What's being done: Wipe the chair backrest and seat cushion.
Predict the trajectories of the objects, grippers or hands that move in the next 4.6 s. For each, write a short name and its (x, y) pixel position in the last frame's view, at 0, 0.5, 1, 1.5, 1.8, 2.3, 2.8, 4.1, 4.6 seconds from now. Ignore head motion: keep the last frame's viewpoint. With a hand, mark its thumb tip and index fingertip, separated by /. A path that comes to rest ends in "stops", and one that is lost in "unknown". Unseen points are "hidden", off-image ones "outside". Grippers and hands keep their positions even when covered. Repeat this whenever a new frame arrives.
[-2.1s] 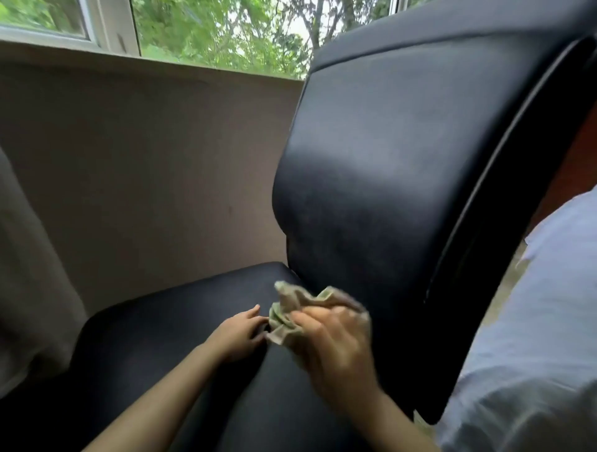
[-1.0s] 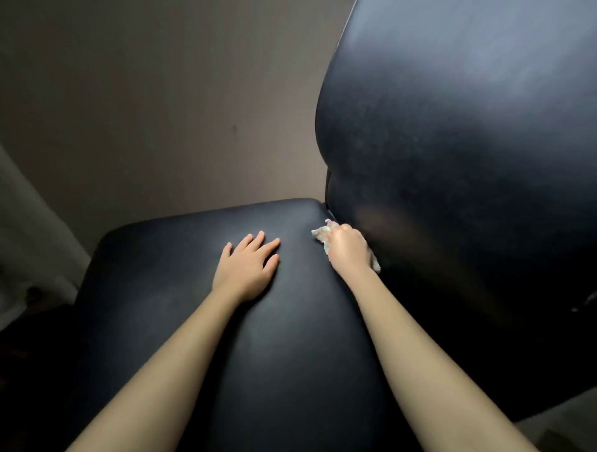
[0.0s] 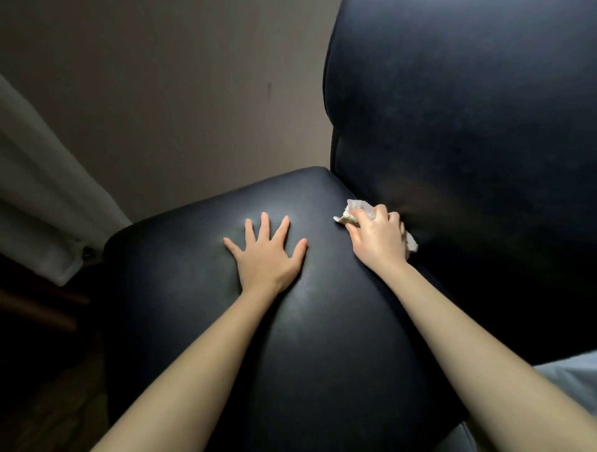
crumpled pale cleaning cloth: (360, 212) (349, 225) outside outside outside hidden hidden hidden hidden
black swivel office chair: (396, 205) (396, 205) (396, 205) (456, 159) (445, 148) (437, 157) (431, 143) (492, 175) (524, 192)
left hand: (302, 237)/(285, 215) (277, 271)/(285, 257) outside/(257, 42) outside outside outside outside unknown
right hand: (351, 222)/(354, 212) (352, 230)/(348, 222) outside outside outside unknown

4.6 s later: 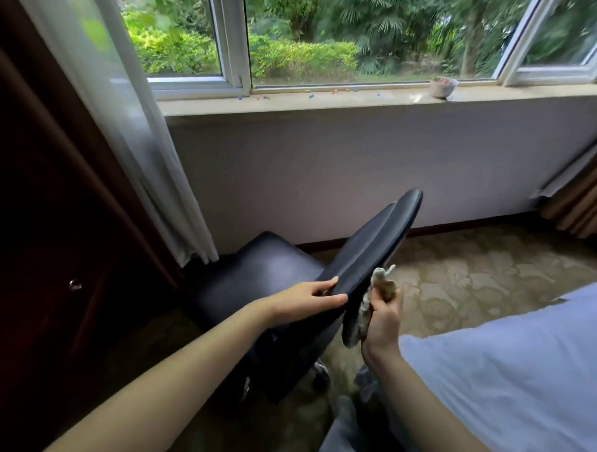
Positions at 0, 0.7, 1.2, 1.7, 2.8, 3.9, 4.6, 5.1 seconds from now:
crumpled pale cleaning cloth: (381, 284) (375, 272) (379, 275) (315, 308) (349, 295) (295, 309) (392, 283) (215, 362)
black swivel office chair: (317, 284) (268, 346) (251, 391) (244, 446) (263, 438) (264, 451) outside outside
left hand: (348, 298)/(340, 277) (244, 327)/(239, 308) (204, 310)/(206, 298) (199, 312)/(202, 290) (213, 308)/(218, 284) (252, 310)/(249, 287) (230, 321)/(238, 300) (213, 320)/(220, 298)
right hand: (370, 283)/(374, 285) (371, 285)/(374, 278) (373, 288)/(383, 278) (307, 321)/(319, 293) (328, 301)/(349, 285) (273, 322)/(291, 301) (376, 291)/(403, 280) (223, 368)/(217, 367)

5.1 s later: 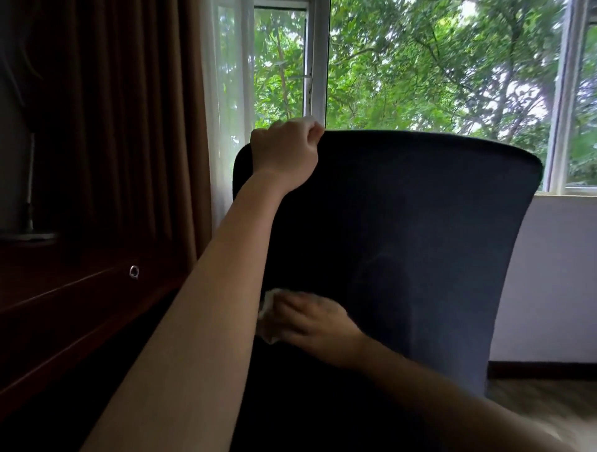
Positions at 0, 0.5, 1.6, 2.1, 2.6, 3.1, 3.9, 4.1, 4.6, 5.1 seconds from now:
crumpled pale cleaning cloth: (273, 314) (342, 174) (300, 258) (369, 131) (285, 152) (481, 140) (392, 141) (487, 161) (482, 157) hidden
black swivel office chair: (373, 294) (368, 303) (374, 289) (362, 285) (364, 273) (353, 267) (352, 295) (351, 293) (348, 296) (367, 273)
left hand: (315, 123)/(320, 128) (317, 128)/(304, 133) (294, 110)/(301, 135) (295, 126)/(294, 141) (266, 90)/(291, 133) (260, 98)/(278, 141) (346, 119)/(339, 126) (344, 119)/(339, 122) (363, 130)/(344, 134) (355, 112)/(344, 130)
right hand: (281, 330)/(274, 323) (326, 197)/(314, 183) (286, 300)/(263, 280) (371, 167)/(365, 137) (249, 186)/(252, 152) (454, 159)/(479, 133) (392, 165)/(389, 143) (469, 179)/(471, 158) (468, 180)/(495, 141) (292, 231)/(286, 219)

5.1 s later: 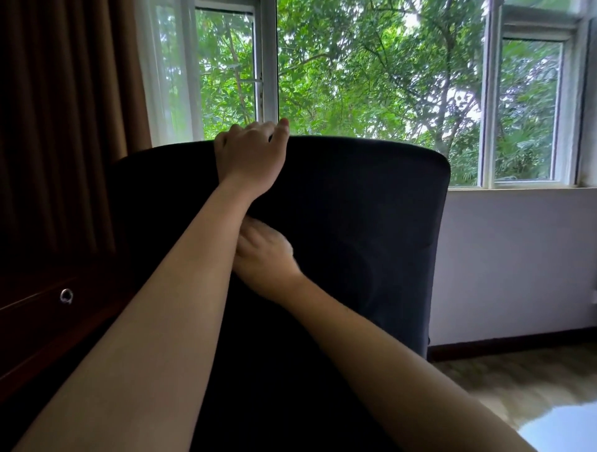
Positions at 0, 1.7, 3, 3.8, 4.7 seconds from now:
crumpled pale cleaning cloth: hidden (262, 235) (418, 186) (396, 252) (397, 320)
black swivel office chair: (308, 275) (306, 278) (293, 297) (302, 305) (311, 297)
left hand: (283, 117)/(278, 134) (296, 120)/(286, 141) (285, 122)/(274, 144) (306, 126)/(295, 133) (360, 137)/(343, 133)
right hand: (229, 238)/(224, 226) (226, 249)/(224, 226) (413, 204)/(413, 187) (396, 264)/(392, 248) (388, 337)/(389, 312)

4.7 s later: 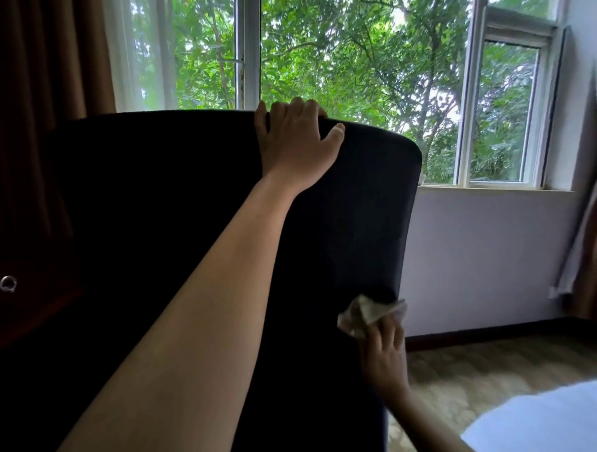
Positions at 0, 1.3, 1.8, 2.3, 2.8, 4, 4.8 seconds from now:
crumpled pale cleaning cloth: (369, 314) (386, 250) (228, 298) (409, 225) (241, 250) (356, 241) hidden
black swivel office chair: (280, 289) (254, 300) (270, 289) (251, 294) (276, 293) (256, 292) (274, 285)
left hand: (338, 119)/(321, 115) (303, 124)/(295, 104) (252, 122)/(233, 109) (261, 122)/(238, 104) (269, 123)/(243, 102) (267, 124)/(243, 104) (297, 137)/(274, 103)
right hand: (360, 331)/(362, 306) (369, 264)/(380, 242) (200, 332)/(188, 318) (386, 232)/(406, 216) (203, 269)/(202, 251) (342, 262)/(348, 233) (234, 288)/(203, 296)

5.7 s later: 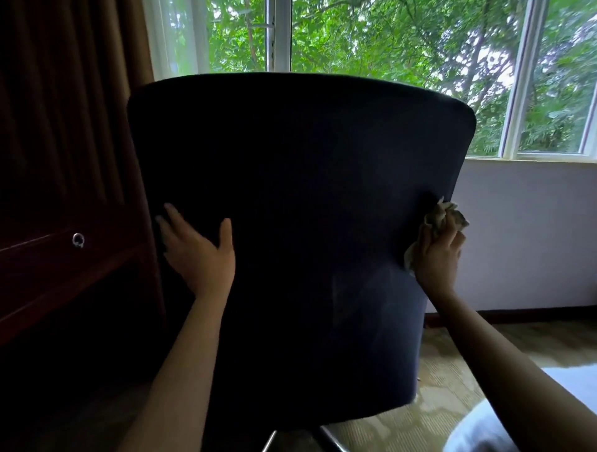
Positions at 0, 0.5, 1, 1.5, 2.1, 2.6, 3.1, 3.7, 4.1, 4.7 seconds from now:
crumpled pale cleaning cloth: (442, 219) (392, 229) (241, 272) (422, 230) (275, 251) (404, 229) (214, 228) (434, 190) (232, 192) (229, 343)
black swivel office chair: (298, 247) (305, 253) (312, 247) (302, 240) (305, 222) (300, 234) (302, 245) (305, 252) (328, 252) (324, 248)
left hand: (230, 218)/(167, 206) (197, 255)/(195, 255) (200, 249)/(198, 253) (188, 252)/(186, 250) (187, 251)/(186, 253) (188, 255)/(186, 253) (191, 256)/(192, 259) (207, 253)/(194, 259) (215, 257)/(203, 259) (188, 230)/(202, 231)
right hand: (426, 226)/(449, 212) (376, 243)/(392, 221) (243, 298)/(223, 285) (399, 240)/(417, 222) (278, 270)/(267, 248) (382, 246)/(402, 224) (215, 248)/(202, 230) (418, 203)/(442, 196) (228, 229)/(215, 201) (234, 359)/(215, 351)

